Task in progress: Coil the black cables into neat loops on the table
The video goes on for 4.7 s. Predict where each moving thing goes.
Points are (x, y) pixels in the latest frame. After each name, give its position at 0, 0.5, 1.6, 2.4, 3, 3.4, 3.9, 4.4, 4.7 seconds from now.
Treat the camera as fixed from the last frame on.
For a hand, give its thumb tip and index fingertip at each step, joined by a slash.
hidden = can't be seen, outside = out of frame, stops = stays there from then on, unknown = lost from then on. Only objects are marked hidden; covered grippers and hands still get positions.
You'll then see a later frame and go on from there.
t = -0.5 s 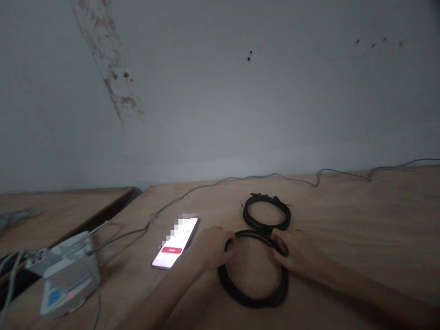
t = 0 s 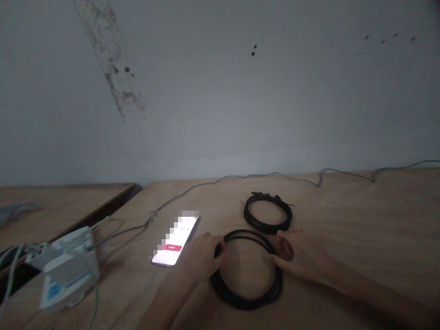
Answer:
left hand: (223, 254)/(225, 253) (219, 270)/(218, 267) (221, 267)/(219, 259) (223, 273)/(223, 258) (223, 273)/(225, 265) (224, 274)/(226, 266) stops
right hand: (270, 254)/(281, 252) (263, 250)/(263, 242) (274, 271)/(265, 269) (271, 260)/(266, 262) (273, 250)/(271, 252) (274, 252)/(273, 254) (275, 251)/(274, 253) (279, 238)/(279, 243) (278, 238)/(279, 242)

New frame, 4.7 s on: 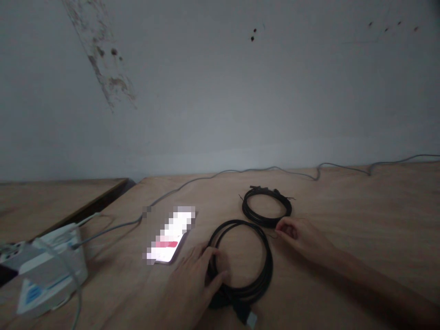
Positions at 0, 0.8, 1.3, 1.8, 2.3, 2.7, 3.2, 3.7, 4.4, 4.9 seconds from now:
coiled black cable: (240, 262) (247, 268) (243, 267) (241, 267) (240, 266) (234, 257) (232, 249) (230, 245) (228, 247) (220, 229)
left hand: (223, 272)/(222, 258) (221, 266)/(223, 261) (219, 256)/(219, 255) (217, 259)/(213, 272) (213, 264)/(213, 261) (208, 265)/(206, 251) (219, 266)/(213, 241) (216, 262)/(216, 252) (217, 265)/(216, 249) (218, 270)/(217, 250)
right hand: (277, 231)/(278, 235) (267, 237)/(255, 235) (269, 238)/(258, 240) (277, 244)/(262, 244) (276, 246)/(260, 244) (272, 251)/(259, 249) (270, 250)/(255, 246) (264, 265)/(251, 252) (264, 263)/(251, 256) (242, 249)/(237, 241)

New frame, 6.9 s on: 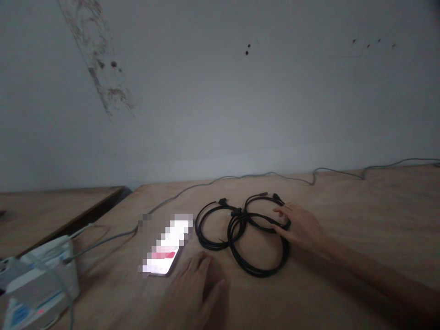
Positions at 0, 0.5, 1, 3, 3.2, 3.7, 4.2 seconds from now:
thick coiled black cable: (258, 244) (257, 248) (257, 271) (254, 271) (256, 268) (260, 261) (263, 266)
right hand: (274, 224)/(272, 215) (276, 226)/(274, 225) (275, 244)/(269, 226) (272, 249)/(264, 243) (274, 246)/(264, 234) (279, 246)/(266, 233) (285, 250)/(271, 235)

